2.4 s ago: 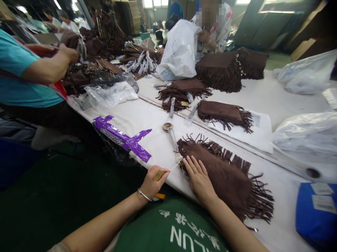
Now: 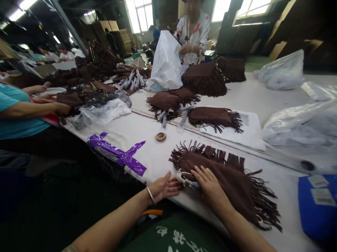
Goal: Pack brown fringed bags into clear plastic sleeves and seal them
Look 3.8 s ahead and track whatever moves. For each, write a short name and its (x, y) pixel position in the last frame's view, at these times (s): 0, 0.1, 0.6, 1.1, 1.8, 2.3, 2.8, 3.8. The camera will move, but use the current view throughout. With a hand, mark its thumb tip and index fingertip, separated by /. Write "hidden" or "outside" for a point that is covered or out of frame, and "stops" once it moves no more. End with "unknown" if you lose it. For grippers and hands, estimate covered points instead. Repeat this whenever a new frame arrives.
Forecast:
brown fringed bag: (224, 183) (223, 184) (220, 182) (227, 183) (222, 180) (223, 180) (214, 177) (216, 179)
left hand: (171, 171)/(181, 179) (176, 168)/(188, 173) (183, 154)/(187, 153) (207, 175)/(208, 166) (228, 204)/(245, 199) (225, 205)/(246, 204) (236, 217)/(243, 223) (203, 143)/(206, 152)
right hand: (207, 190)/(191, 172) (209, 191)/(192, 174) (207, 198)/(191, 178) (207, 193)/(206, 176) (284, 230)/(248, 211) (305, 205)/(261, 179) (226, 179)/(229, 167) (241, 155)/(234, 161)

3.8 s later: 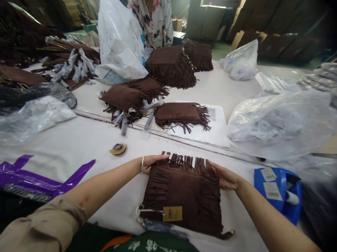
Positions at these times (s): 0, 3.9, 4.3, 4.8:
clear plastic sleeve: hidden (201, 127) (211, 126) (211, 130)
left hand: (168, 157)/(173, 166) (192, 124)/(192, 125) (207, 133)/(206, 134) (210, 148)/(207, 144)
right hand: (208, 164)/(201, 172) (204, 137)/(201, 140) (217, 137)/(214, 136) (228, 149)/(223, 147)

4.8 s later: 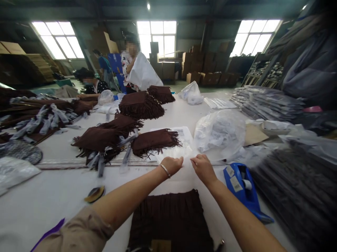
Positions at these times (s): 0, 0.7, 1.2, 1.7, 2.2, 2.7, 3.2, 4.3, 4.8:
brown fringed bag: (170, 224) (170, 224) (170, 224) (170, 224) (170, 224) (170, 224) (170, 224) outside outside
clear plastic sleeve: (178, 148) (175, 170) (184, 173) (180, 167) (184, 159) (174, 173) (166, 183) (168, 245) outside
left hand: (182, 163)/(180, 161) (158, 170)/(159, 166) (148, 181)/(146, 172) (157, 171)/(156, 167) (156, 170)/(158, 168) (147, 192)/(146, 189) (132, 205)/(139, 205) outside outside
right hand: (193, 160)/(190, 160) (207, 183)/(198, 173) (220, 190)/(223, 176) (206, 184)/(211, 179) (208, 178)/(205, 173) (206, 212)/(201, 201) (198, 196)/(196, 192) outside unknown

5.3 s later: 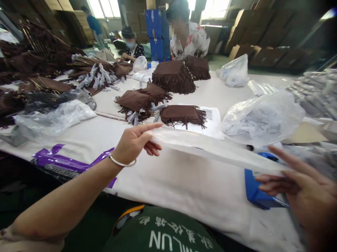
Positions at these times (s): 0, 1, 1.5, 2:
brown fringed bag: (208, 149) (194, 162) stops
clear plastic sleeve: (208, 147) (189, 173) stops

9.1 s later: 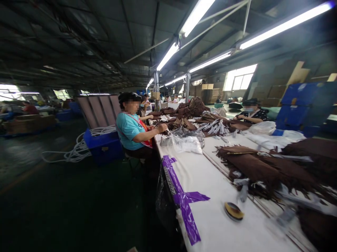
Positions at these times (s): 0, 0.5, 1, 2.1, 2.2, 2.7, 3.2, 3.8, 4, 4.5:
left hand: (256, 248)/(259, 233) outside outside outside outside outside outside outside outside outside

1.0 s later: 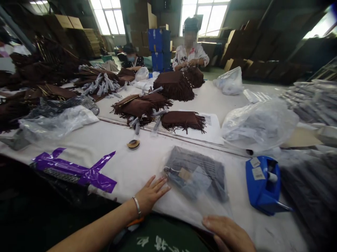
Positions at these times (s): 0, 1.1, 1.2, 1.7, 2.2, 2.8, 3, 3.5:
brown fringed bag: (196, 176) (197, 176) (195, 176) (182, 187) (183, 186) (183, 182) stops
clear plastic sleeve: (195, 185) (195, 182) (194, 181) (178, 188) (181, 186) (183, 182) stops
left hand: (152, 201)/(169, 189) (158, 184)/(163, 182) (158, 179)/(162, 178) (142, 172)/(142, 172) (172, 180)/(169, 182) stops
right hand: (211, 232)/(202, 216) (233, 214)/(228, 205) (233, 213)/(230, 208) (216, 204)/(213, 202) (216, 197)/(215, 205) (309, 208)/(295, 201) (297, 204)/(282, 197) (299, 204)/(293, 196)

